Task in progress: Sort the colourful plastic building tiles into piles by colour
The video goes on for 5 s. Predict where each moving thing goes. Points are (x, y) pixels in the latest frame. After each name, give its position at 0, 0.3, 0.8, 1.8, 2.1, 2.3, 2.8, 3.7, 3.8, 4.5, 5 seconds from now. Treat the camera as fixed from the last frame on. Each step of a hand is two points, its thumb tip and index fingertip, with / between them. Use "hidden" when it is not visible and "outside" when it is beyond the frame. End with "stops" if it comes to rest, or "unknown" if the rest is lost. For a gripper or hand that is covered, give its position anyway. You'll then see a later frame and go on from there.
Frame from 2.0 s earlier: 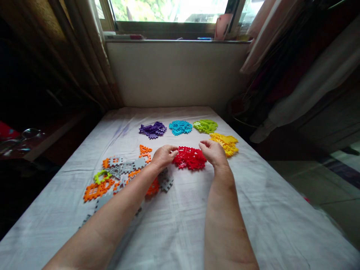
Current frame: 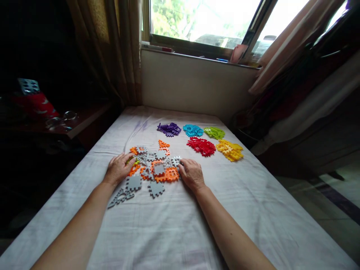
lime green frame tile: (134, 162) (136, 165) (137, 164) (170, 170) (186, 158) (199, 140) hidden hidden hidden hidden hidden
orange lattice square tile: (172, 174) (172, 174) (172, 174) (172, 174) (172, 174) (172, 174) (172, 174) (163, 178) (162, 178) (167, 176) (187, 166)
orange square tile: hidden hidden hidden hidden hidden hidden hidden hidden hidden (156, 178) (151, 172)
left hand: (134, 159)/(134, 156) (132, 159)/(134, 154) (135, 169)/(135, 165) (163, 176)/(166, 171) (146, 167)/(148, 162) (135, 162)/(137, 157) (130, 161)/(132, 157) (127, 164)/(129, 160) (128, 164)/(130, 160) (154, 179)/(156, 178) (148, 174)/(149, 172)
right hand: (179, 165)/(178, 161) (176, 166)/(173, 161) (179, 175)/(175, 171) (169, 165)/(169, 161) (185, 155)/(185, 154) (200, 138)/(200, 136) (209, 151)/(207, 150) (165, 183)/(164, 177) (166, 182)/(164, 178) (172, 174)/(170, 173) (191, 164)/(188, 165)

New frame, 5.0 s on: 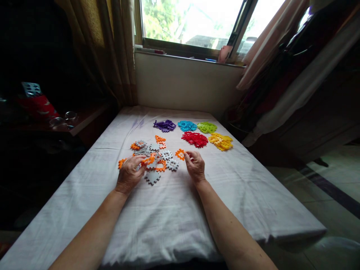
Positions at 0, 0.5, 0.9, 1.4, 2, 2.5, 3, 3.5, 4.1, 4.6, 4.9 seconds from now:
orange lattice square tile: (181, 154) (190, 156) (191, 158) hidden hidden hidden hidden hidden hidden hidden hidden
orange square tile: (148, 160) (149, 161) (159, 166) (191, 155) (191, 157) (191, 157) hidden hidden hidden hidden hidden
orange open frame tile: (160, 166) (160, 166) (160, 166) (160, 166) (160, 166) (160, 165) (180, 153) (191, 157) (192, 156) (192, 156) hidden
orange square tile: hidden hidden hidden hidden hidden hidden (158, 171) (156, 169) (160, 165) (160, 167) (190, 151)
left hand: (146, 162)/(147, 162) (148, 163)/(148, 161) (157, 168)/(157, 167) (154, 171)/(155, 164) (144, 167)/(146, 164) (142, 166)/(143, 161) (153, 173)/(152, 166) (154, 173)/(152, 165) (156, 172)/(155, 161) (156, 171)/(157, 165) (146, 165)/(146, 163)
right hand: (184, 153)/(182, 154) (194, 154)/(193, 152) (163, 167)/(161, 165) (194, 155)/(193, 157) (170, 165)/(168, 163) (164, 169)/(161, 168) (185, 152)/(181, 153) (193, 156)/(191, 156) (164, 170)/(165, 158) (163, 172)/(161, 171) (195, 153)/(193, 152)

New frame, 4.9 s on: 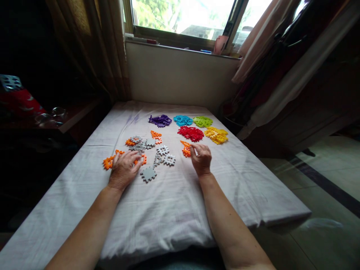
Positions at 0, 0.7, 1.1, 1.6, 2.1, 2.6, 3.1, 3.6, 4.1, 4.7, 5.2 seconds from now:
orange square tile: (186, 146) (197, 151) (197, 151) (197, 151) (197, 151) hidden hidden hidden hidden hidden hidden
orange open frame tile: (141, 160) (142, 160) (150, 158) (162, 160) (202, 154) (198, 152) (199, 154) (199, 154) (199, 154) hidden hidden
orange square tile with cutout: (109, 163) (109, 163) (109, 163) (109, 163) (109, 163) (112, 159) (114, 159) (130, 155) (154, 165) (190, 149) (189, 150)
solid grey square tile: (148, 174) (148, 174) (148, 174) (148, 174) (148, 174) (148, 174) (148, 174) (148, 174) (148, 174) (148, 174) (151, 157)
left hand: (141, 161)/(142, 159) (141, 164)/(142, 164) (148, 163)/(150, 161) (155, 168)/(159, 163) (148, 164)/(151, 159) (118, 154)/(117, 148) (120, 159)/(114, 155) (127, 152)/(126, 146) (155, 161)/(154, 155) (138, 178)/(131, 160) (148, 159)/(142, 144)
right hand: (191, 147)/(189, 147) (198, 152)/(198, 152) (188, 151)/(186, 151) (167, 157)/(166, 155) (209, 152)/(206, 150) (196, 154)/(198, 147) (194, 153)/(197, 147) (184, 153)/(181, 149) (157, 164)/(156, 163) (195, 146)/(195, 147) (198, 149)/(196, 146)

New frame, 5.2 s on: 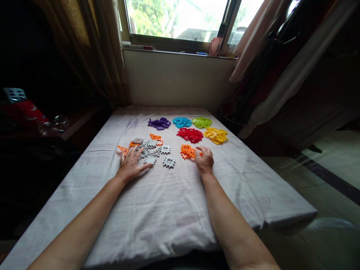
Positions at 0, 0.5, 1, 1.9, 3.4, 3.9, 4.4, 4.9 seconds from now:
orange triangle tile: (122, 150) (122, 151) (120, 142) (178, 143) (177, 149) stops
orange window square tile: (134, 144) (134, 144) (134, 144) (134, 144) (128, 137) (176, 147) (184, 150) (184, 150)
left hand: (147, 162)/(141, 148) (123, 152)/(120, 149) (120, 144)/(115, 146) (175, 147)/(174, 144) (133, 137)/(125, 134) (177, 152)/(174, 142) (161, 144)/(161, 140) (155, 144)/(156, 142)
right hand: (197, 150)/(195, 148) (181, 154)/(178, 153) (188, 153)/(193, 145) (197, 138)/(192, 140) (203, 134)/(198, 138) stops

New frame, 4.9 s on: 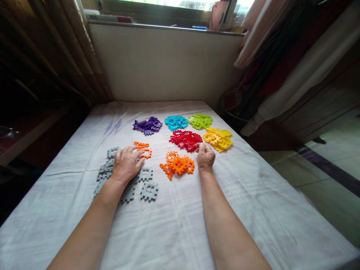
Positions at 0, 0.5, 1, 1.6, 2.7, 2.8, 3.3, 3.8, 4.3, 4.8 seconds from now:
orange open frame tile: (145, 153) (166, 155) (172, 158) (172, 158) hidden hidden hidden hidden hidden hidden
orange triangle tile: (140, 146) (140, 146) (145, 146) (150, 144) hidden hidden hidden hidden hidden hidden
pile of orange tiles: (178, 165) (178, 165) (178, 165) (178, 165) (162, 161) (159, 159) (149, 144) (148, 141) (153, 143) (153, 143)
left hand: (141, 158)/(143, 154) (164, 160)/(165, 159) (145, 152)/(146, 146) (148, 150)/(148, 149) (93, 168)/(95, 165) (94, 168)/(97, 166) (97, 170)/(100, 166) (106, 160)/(107, 155) (120, 159)/(125, 156) (55, 161)/(69, 158)
right hand: (202, 142)/(195, 145) (201, 142)/(194, 145) (201, 143)/(194, 145) (200, 143)/(194, 145) (158, 170)/(162, 152) (156, 167)/(160, 150) (147, 149)/(153, 137) (148, 150)/(150, 142) (148, 205)/(146, 176) (153, 202)/(156, 185)

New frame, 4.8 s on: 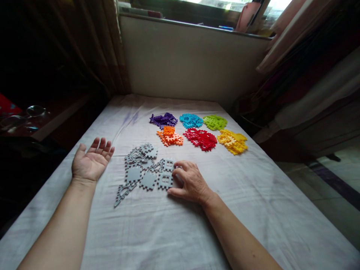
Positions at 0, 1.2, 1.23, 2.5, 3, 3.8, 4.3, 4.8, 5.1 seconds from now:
grey window square tile: (165, 180) (186, 156) (189, 155) (186, 157) stops
grey window square tile: (168, 166) (168, 166) (169, 165) (187, 157) hidden hidden hidden hidden hidden
solid grey square tile: (148, 180) (148, 180) (148, 180) (147, 181) (171, 166) (200, 159) stops
long grey triangle tile: (124, 192) (124, 192) (124, 192) (124, 192) (124, 192) (124, 192) (117, 197) (142, 177) (189, 172)
left hand: (84, 142)/(95, 141) (89, 144)/(98, 141) stops
right hand: (168, 191)/(172, 177) (173, 171)/(173, 158) (172, 172)/(171, 159) (148, 193)/(151, 180) (174, 173)/(176, 163) (197, 162)/(198, 158) (131, 197)/(126, 189) (146, 182)/(145, 180) (192, 171)/(190, 171)

